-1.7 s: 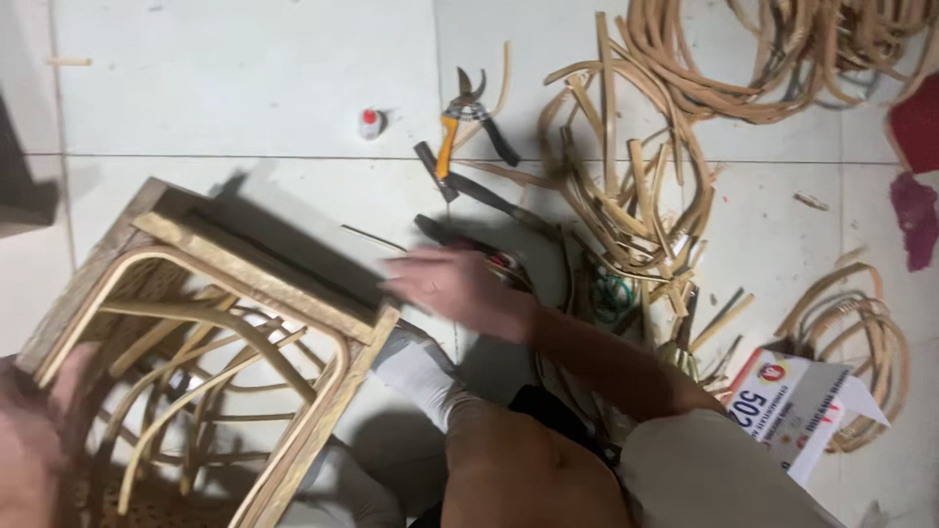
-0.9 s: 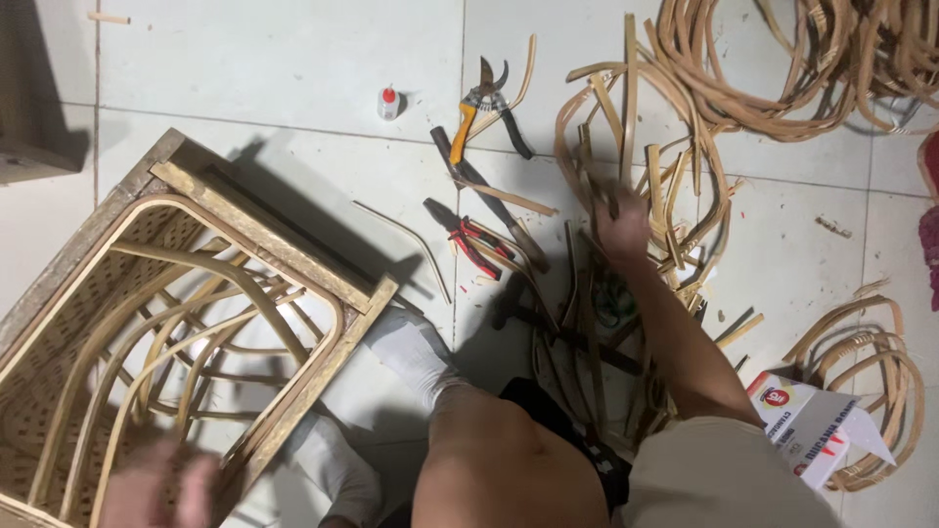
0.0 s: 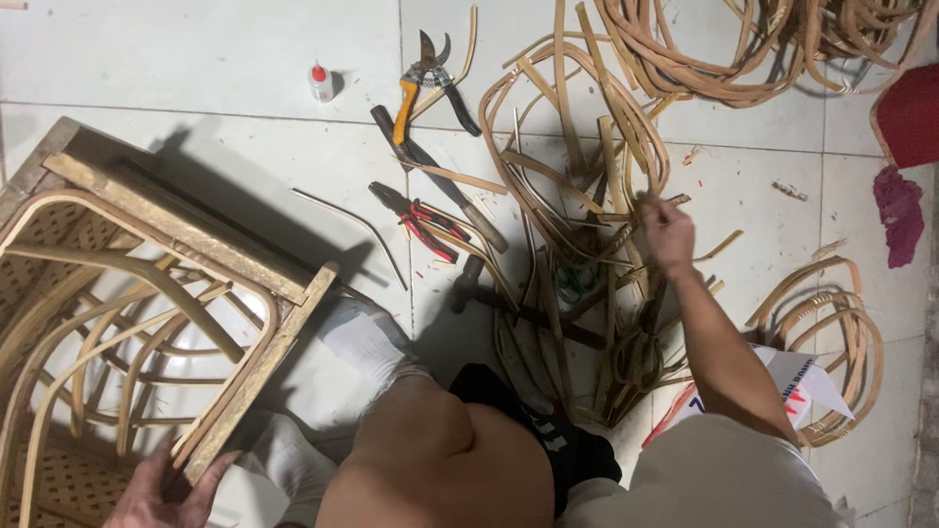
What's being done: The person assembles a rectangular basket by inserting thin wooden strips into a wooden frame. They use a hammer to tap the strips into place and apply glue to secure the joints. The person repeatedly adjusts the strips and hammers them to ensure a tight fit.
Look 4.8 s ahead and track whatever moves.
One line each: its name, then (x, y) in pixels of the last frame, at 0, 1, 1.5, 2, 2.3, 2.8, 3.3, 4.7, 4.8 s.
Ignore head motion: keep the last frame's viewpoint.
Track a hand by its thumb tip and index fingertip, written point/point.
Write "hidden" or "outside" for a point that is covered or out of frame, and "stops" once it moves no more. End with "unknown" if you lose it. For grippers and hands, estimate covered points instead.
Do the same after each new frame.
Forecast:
woven basket in wooden frame: (117, 345) (84, 364) (131, 355) (133, 364) (133, 372) (134, 349) (148, 339) (48, 354) (72, 370)
pale bent rattan strip: hidden hidden hidden hidden (100, 333) (96, 299) (129, 278) (88, 297) (88, 297)
left hand: (228, 456)/(182, 439) (228, 445)/(176, 429) (271, 433)/(223, 417) (274, 442)/(224, 417) (281, 438)/(239, 408) (286, 416)/(252, 391) (281, 417)/(254, 395) (89, 460)/(42, 431) (183, 476)/(131, 437)
right hand: (647, 212)/(645, 198) (569, 226)/(574, 222) unknown

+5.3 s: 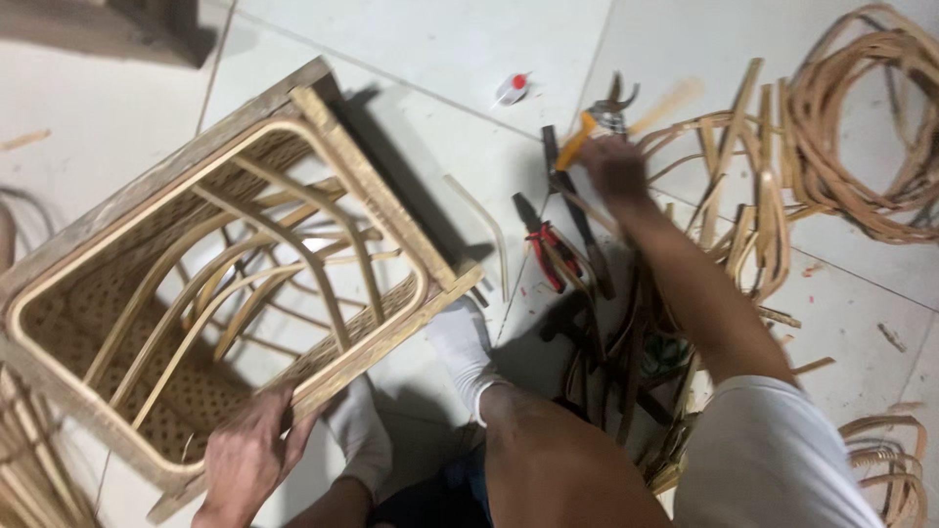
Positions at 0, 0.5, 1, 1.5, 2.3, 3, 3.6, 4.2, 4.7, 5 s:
woven basket in wooden frame: (220, 286) (244, 287) (263, 281) (269, 265) (282, 258) (219, 259) (215, 265) (275, 270) (281, 253) (276, 246)
orange and black pruning shears: (606, 120) (596, 138) (576, 126) (567, 95) stops
bent rattan strip: (653, 111) (635, 149) (607, 207) (224, 262) (293, 249) (268, 264) stops
bent rattan strip: hidden hidden hidden hidden hidden hidden (561, 251) (567, 214) (288, 272) (290, 268)
left hand: (312, 413)/(287, 389) (341, 400)/(311, 367) (355, 391)/(331, 390) (359, 380)/(335, 371) (203, 214)/(180, 173) (247, 393)/(221, 357) (284, 402)/(254, 378) (335, 404)/(305, 377) (327, 404)/(309, 387) (323, 406)/(305, 383)
right hand: (585, 156)/(585, 154) (610, 193)/(596, 183) (601, 137)/(590, 147) (188, 224)/(157, 180) (226, 224)/(192, 189) (479, 250)/(472, 227) (563, 266)/(565, 259) (530, 218)/(519, 173) (182, 265)/(164, 231) (183, 260)/(164, 227)

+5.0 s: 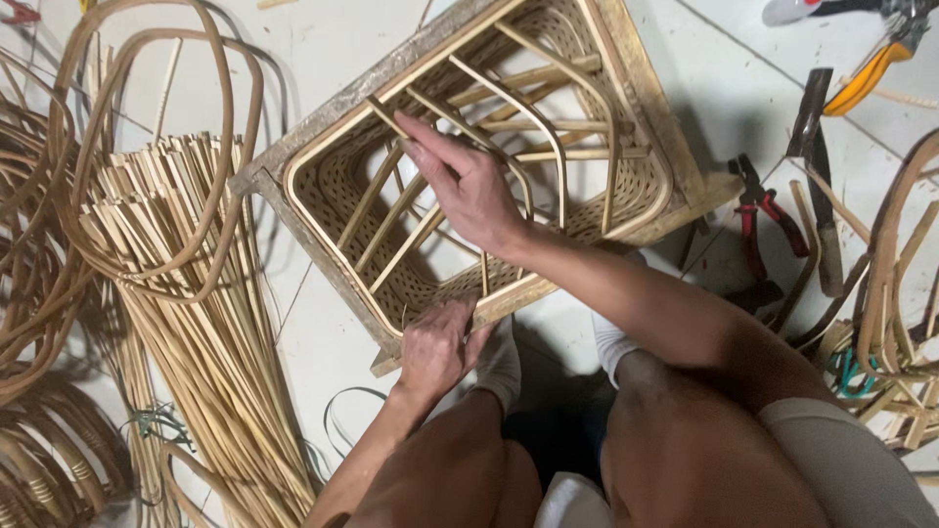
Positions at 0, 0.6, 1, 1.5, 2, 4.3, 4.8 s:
woven basket in wooden frame: (472, 158) (494, 172) (440, 177) (390, 182) (402, 179) (402, 182) (373, 167)
bent rattan strip: (458, 185) (465, 207) (409, 202) (389, 141) stops
rounded rattan hoop: (910, 257) (910, 257) (910, 257) (910, 257) (910, 257) (887, 201) (879, 224)
left hand: (485, 327)/(471, 301) (382, 154)/(386, 105) unknown
right hand: (417, 153)/(402, 115) (420, 169)/(402, 140) (439, 234)/(426, 189) (760, 365)/(765, 365) (719, 375)/(725, 376) outside (916, 261)/(933, 254)

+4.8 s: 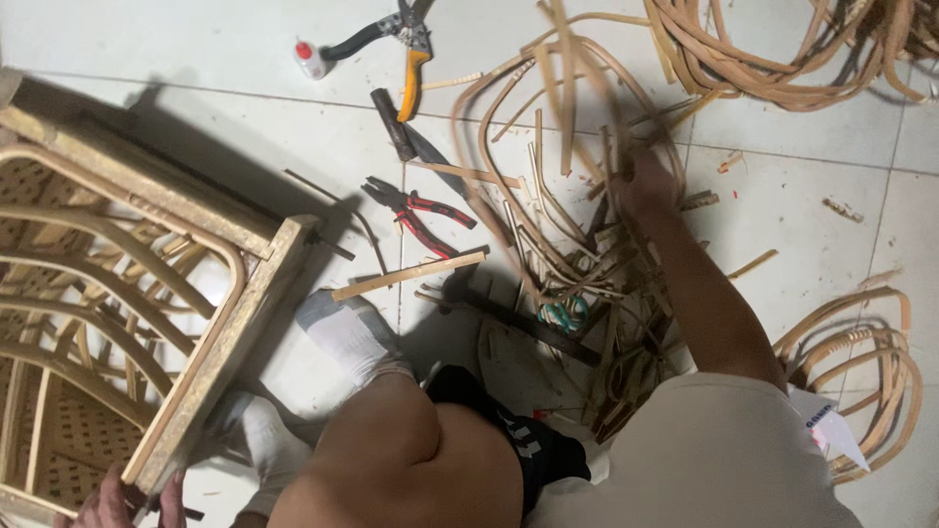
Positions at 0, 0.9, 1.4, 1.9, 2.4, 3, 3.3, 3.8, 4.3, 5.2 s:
woven basket in wooden frame: (81, 315) (17, 310) (17, 325) outside outside (65, 273) (69, 272) (92, 266) outside outside
dark hammer: (514, 318) (514, 318) hidden hidden hidden hidden hidden hidden hidden (463, 285)
darker bent rattan strip: hidden (598, 115) (135, 275) outside outside outside outside outside outside outside
rounded rattan hoop: (565, 161) (469, 168) stops
left hand: (179, 470)/(120, 464) (150, 466)/(103, 462) (141, 485)/(80, 473) (81, 485)/(31, 470) (74, 463)/(30, 444) outside outside outside (58, 485)/(11, 467) (125, 461)/(90, 438)
right hand: (615, 175)/(624, 164) (598, 121)/(597, 91) (197, 281)/(227, 264) outside outside outside outside outside (321, 234)/(308, 213) (448, 306)/(443, 276)

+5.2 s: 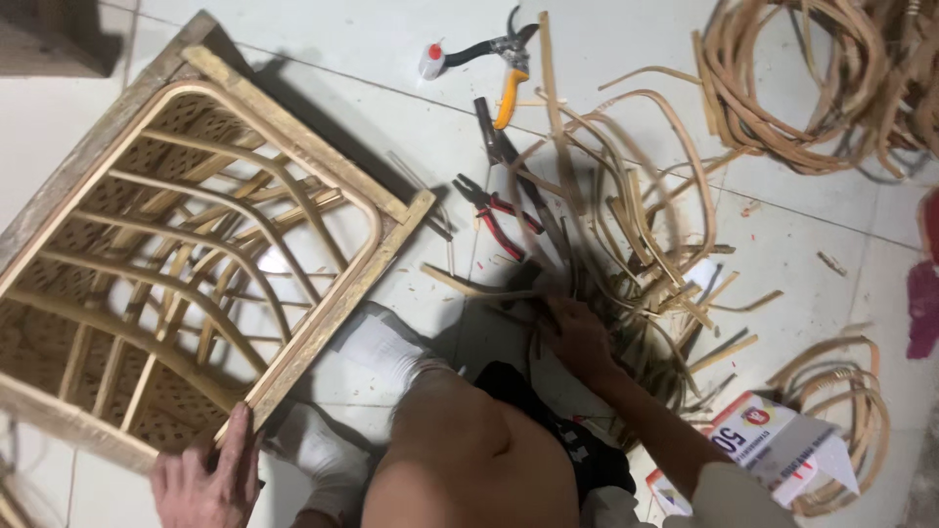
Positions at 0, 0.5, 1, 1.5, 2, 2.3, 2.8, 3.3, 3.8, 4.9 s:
woven basket in wooden frame: (176, 264) (214, 252) (210, 245) (194, 245) (171, 247) (164, 243) (205, 260) (231, 252) (180, 252) (229, 194)
dark hammer: (565, 308) (594, 323) (386, 367) (343, 324) (436, 239) (424, 208) (409, 147) (68, 205) (54, 177) (48, 376)
left hand: (257, 437)/(243, 407) (254, 446)/(246, 404) (250, 447)/(241, 401) (236, 449)/(226, 398) (233, 444)/(208, 402) (232, 443)/(212, 401) (6, 368)/outside outside/(62, 250) outside (143, 428)/(150, 399)
right hand: (552, 326)/(553, 296) (600, 332)/(602, 321) (422, 369)/(384, 335) (379, 340)/(346, 308) (462, 272)/(447, 241) (438, 229)/(429, 206) (410, 159)/(404, 138) (121, 212)/(92, 185) (104, 191)/(69, 160) (108, 382)/(61, 359)

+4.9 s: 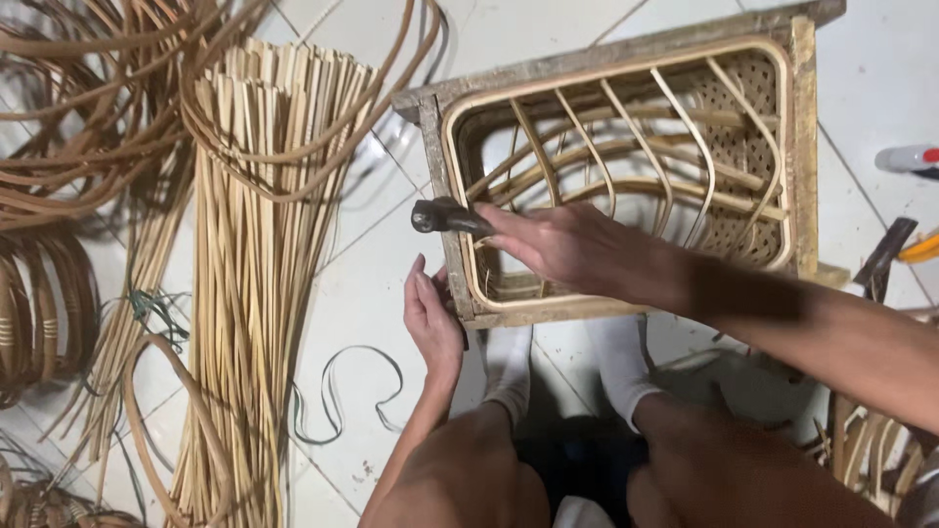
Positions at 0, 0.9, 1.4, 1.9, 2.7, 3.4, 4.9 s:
woven basket in wooden frame: (616, 173) (614, 175) (590, 175) (555, 164) (580, 159) (595, 162) (585, 165)
dark hammer: (467, 221) (521, 350) (704, 347) (796, 265) (902, 29) (823, 249) (757, 337)
pale bent rattan strip: (701, 147) (701, 147) (701, 147) (701, 147) (701, 147) (638, 236) (594, 256)
bent rattan strip: (657, 169) (657, 169) (657, 169) (657, 169) (657, 169) (619, 204) (584, 221)
bent rattan strip: (602, 169) (602, 169) (602, 169) (602, 169) (602, 169) (600, 161) (578, 170)
darker bent rattan strip: (546, 169) (546, 169) (546, 169) (546, 169) (546, 169) (593, 103) (575, 111)
left hand: (420, 281)/(422, 259) (410, 285)/(420, 264) (517, 341)/(535, 303) (493, 314)/(495, 266) (456, 267)/(435, 227) (498, 187)/(467, 146) (526, 317)/(497, 253)
right hand: (498, 258)/(480, 216) (570, 368)/(550, 330) (731, 390)/(728, 341) (807, 304)/(809, 266) (885, 78)/(901, 44) (804, 277)/(796, 265) (775, 379)/(764, 333)

